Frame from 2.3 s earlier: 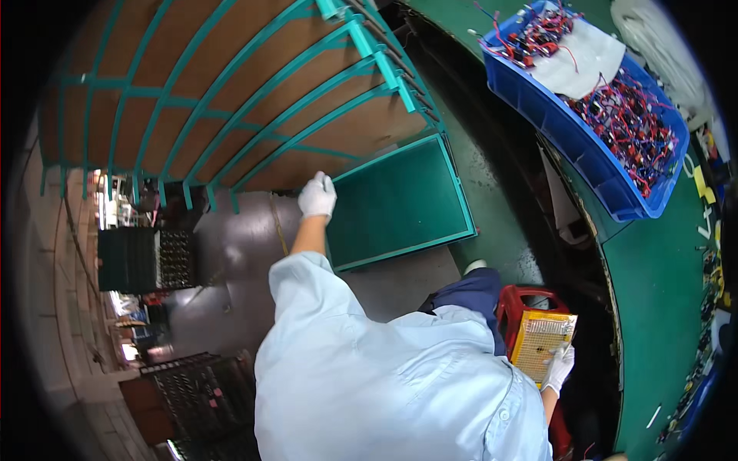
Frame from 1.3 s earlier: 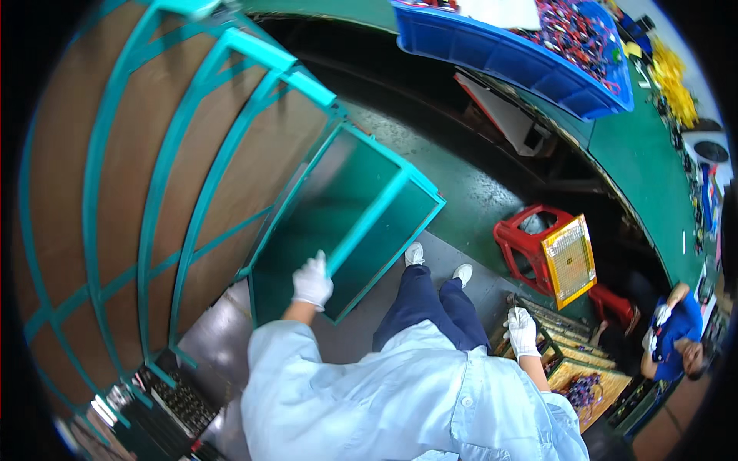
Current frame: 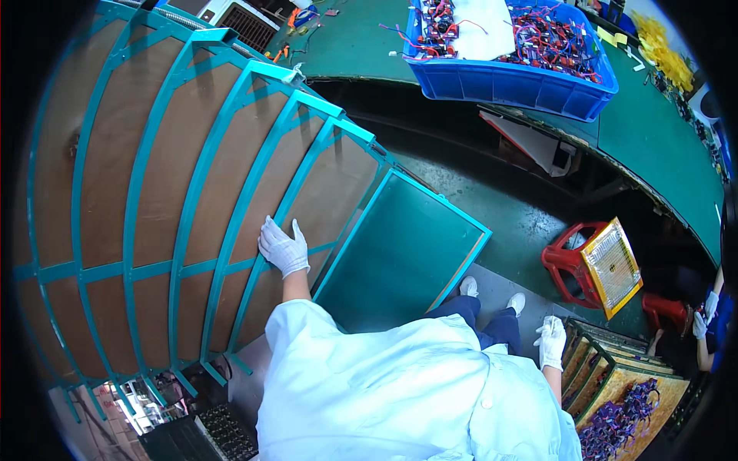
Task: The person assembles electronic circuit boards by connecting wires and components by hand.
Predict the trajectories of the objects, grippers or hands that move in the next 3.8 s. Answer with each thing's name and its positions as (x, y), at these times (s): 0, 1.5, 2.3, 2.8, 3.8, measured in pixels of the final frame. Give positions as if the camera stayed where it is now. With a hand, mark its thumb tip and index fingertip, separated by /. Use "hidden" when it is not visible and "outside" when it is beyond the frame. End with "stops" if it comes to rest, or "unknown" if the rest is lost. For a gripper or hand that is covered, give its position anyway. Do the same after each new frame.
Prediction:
teal-framed hinged rack shelf: (302, 250) (261, 258) (249, 231) (288, 205) (288, 205)
white-handled utility knife: (550, 330) (369, 95) (584, 246) (545, 382) (651, 429)
left hand: (290, 221)/(266, 216) (233, 280)/(215, 279) (220, 266)/(202, 269) (359, 200)/(345, 192) (629, 370)/(664, 343)
right hand: (545, 319)/(542, 319) (372, 101)/(383, 95) (574, 247)/(573, 248) (542, 381)/(537, 385) (653, 415)/(647, 411)

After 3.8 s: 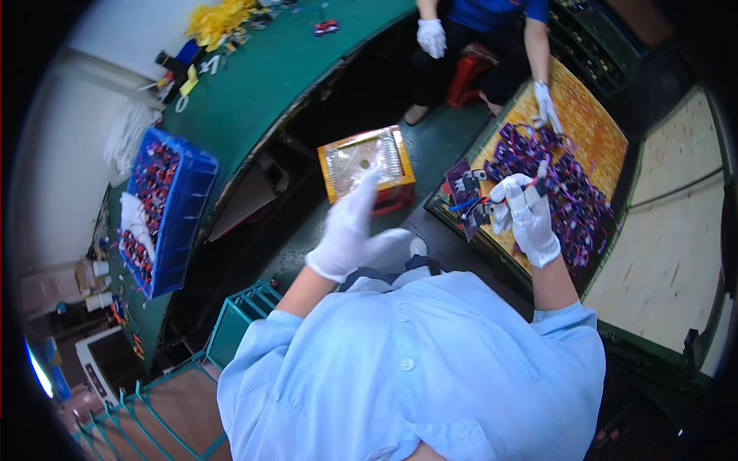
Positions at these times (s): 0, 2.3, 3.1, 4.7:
white-handled utility knife: (537, 184) (194, 256) (232, 189) (274, 109)
purple circuit board with wires: (470, 198) (200, 247) (247, 203) (260, 149)
left hand: (400, 231)/(377, 173) (203, 228)/(211, 225) (245, 196)/(250, 195) (259, 165)/(257, 164)
right hand: (509, 184)/(497, 195) (184, 245)/(185, 244) (234, 190)/(230, 182) (257, 120)/(253, 94)

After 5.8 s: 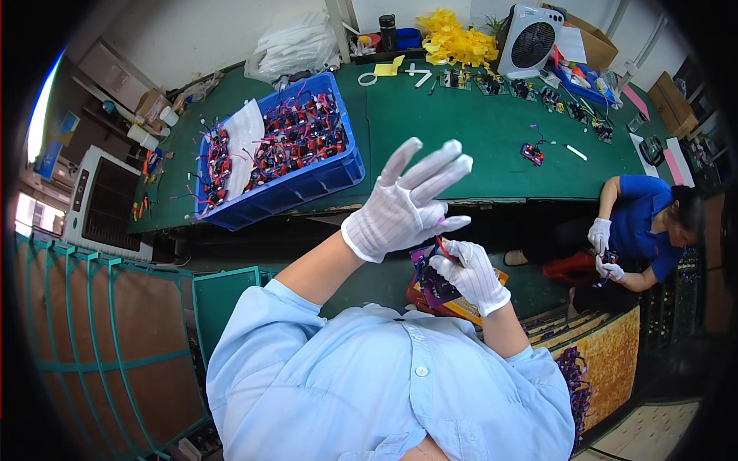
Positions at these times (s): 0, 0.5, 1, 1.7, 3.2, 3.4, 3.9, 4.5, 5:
white-handled utility knife: (453, 256) (497, 247) (505, 245) (370, 205) (402, 221) (400, 221) (395, 221) (408, 229) (358, 235)
purple circuit board with wires: (435, 274) (470, 261) (425, 243) (325, 230) (371, 223) (375, 232) (349, 233) (365, 240) (343, 232)
left hand: (458, 218)/(437, 212) (390, 203)/(405, 196) (420, 244)/(429, 234) (306, 215)/(340, 221) (350, 201)/(375, 200) (359, 211)/(370, 205) (278, 172)/(308, 215) (324, 221)/(320, 219) (314, 191)/(345, 198)
right hand: (434, 267)/(435, 253) (469, 241)/(462, 241) (498, 231)/(484, 226) (361, 200)/(362, 205) (370, 235)/(388, 194) (368, 244)/(390, 206) (376, 234)/(361, 213) (394, 240)/(382, 224) (331, 242)/(364, 202)

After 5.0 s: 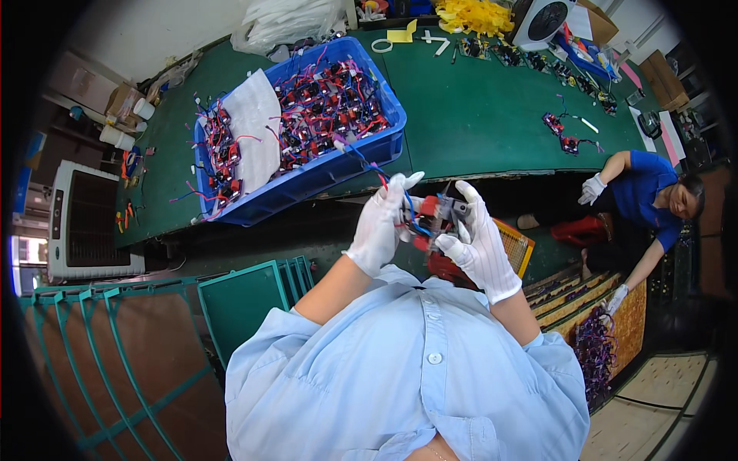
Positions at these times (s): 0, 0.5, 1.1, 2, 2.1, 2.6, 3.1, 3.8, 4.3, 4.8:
white-handled utility knife: (462, 225) (490, 221) (471, 235) (498, 226) (498, 229) (502, 242) (489, 251) (497, 219) (487, 238) (522, 227)
purple circuit board with wires: (436, 221) (445, 237) (432, 221) (447, 220) (447, 221) (451, 227) (448, 228) (443, 211) (452, 204) (459, 212)
left hand: (394, 175)/(418, 180) (379, 185)/(414, 194) (429, 221)/(413, 191) (461, 242)/(431, 182) (460, 242)/(431, 181) (455, 244)/(431, 180) (432, 225)/(430, 188) (397, 187)/(413, 184) (438, 209)/(427, 178) (413, 195)/(427, 190)
right hand: (439, 236)/(456, 186) (476, 214)/(457, 208) (431, 230)/(449, 209) (471, 217)/(463, 199) (466, 220)/(463, 199) (463, 235)/(476, 206) (442, 243)/(468, 220) (477, 218)/(456, 199) (445, 250)/(473, 193) (505, 226)/(488, 201)

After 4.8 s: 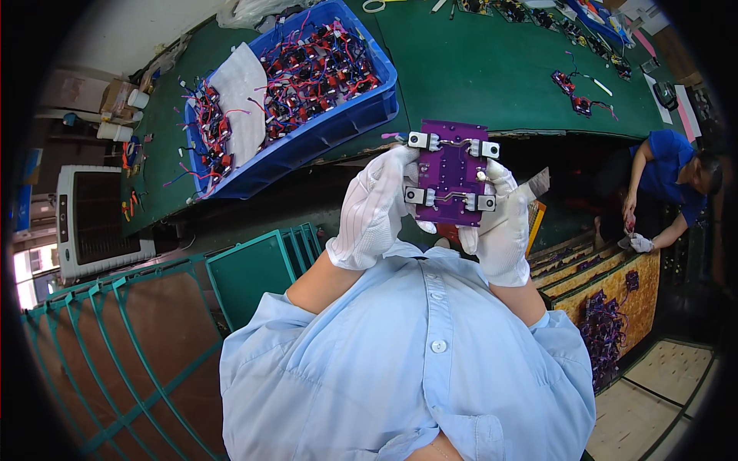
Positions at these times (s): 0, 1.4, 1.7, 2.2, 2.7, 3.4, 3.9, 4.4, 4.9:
white-handled utility knife: (525, 192) (552, 181) (500, 136) (421, 115) (434, 133) (426, 134) (420, 128) (471, 219) (508, 248)
purple circuit board with wires: (451, 173) (500, 181) (459, 141) (219, 89) (238, 83) (240, 88) (239, 86) (229, 88) hidden
left hand: (396, 155)/(415, 149) (432, 158)/(425, 132) (473, 176)/(426, 97) (216, 77)/(210, 88) (224, 82)/(225, 84) (231, 85)/(233, 85) (235, 90)/(236, 80) (220, 53)/(218, 49) (331, 74)/(339, 68)
right hand: (504, 190)/(485, 161) (528, 191)/(519, 166) (492, 148)/(463, 129) (413, 103)/(395, 109) (432, 111)/(417, 118) (426, 112)/(413, 116) (409, 122)/(404, 121) (475, 208)/(473, 207) (547, 368)/(542, 365)

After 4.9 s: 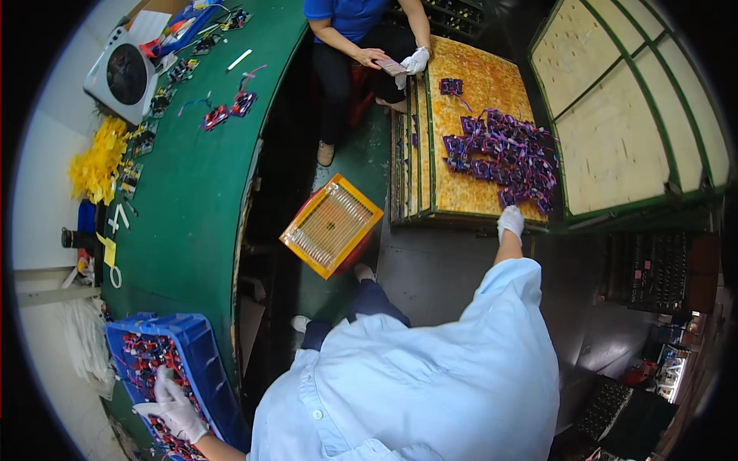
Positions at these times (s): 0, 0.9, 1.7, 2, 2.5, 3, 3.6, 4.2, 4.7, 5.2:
white-handled utility knife: (349, 268) (446, 221) (216, 315) (184, 329) (217, 286) (250, 360) (235, 329) (229, 318) (236, 284) (212, 303)
purple circuit board with wires: hidden (388, 251) (223, 351) (212, 361) (215, 332) (239, 345) (193, 337) (234, 330) (229, 346) (275, 364)
left hand: (166, 380)/(161, 369) (336, 303)/(315, 261) (219, 334)/(197, 306) (206, 355)/(207, 312) (202, 333)/(203, 310) (221, 312)/(240, 306) (192, 355)/(178, 317) (215, 322)/(233, 302) (184, 337)/(210, 326) (230, 337)/(273, 344)
right hand: (510, 206)/(505, 210) (434, 215)/(416, 229) (197, 299)/(186, 324) (165, 333)/(170, 345) (195, 287)/(188, 300) (254, 363)/(239, 367) (219, 330)/(197, 316) (232, 320)/(203, 314) (220, 263)/(195, 271) (204, 300)/(185, 299)

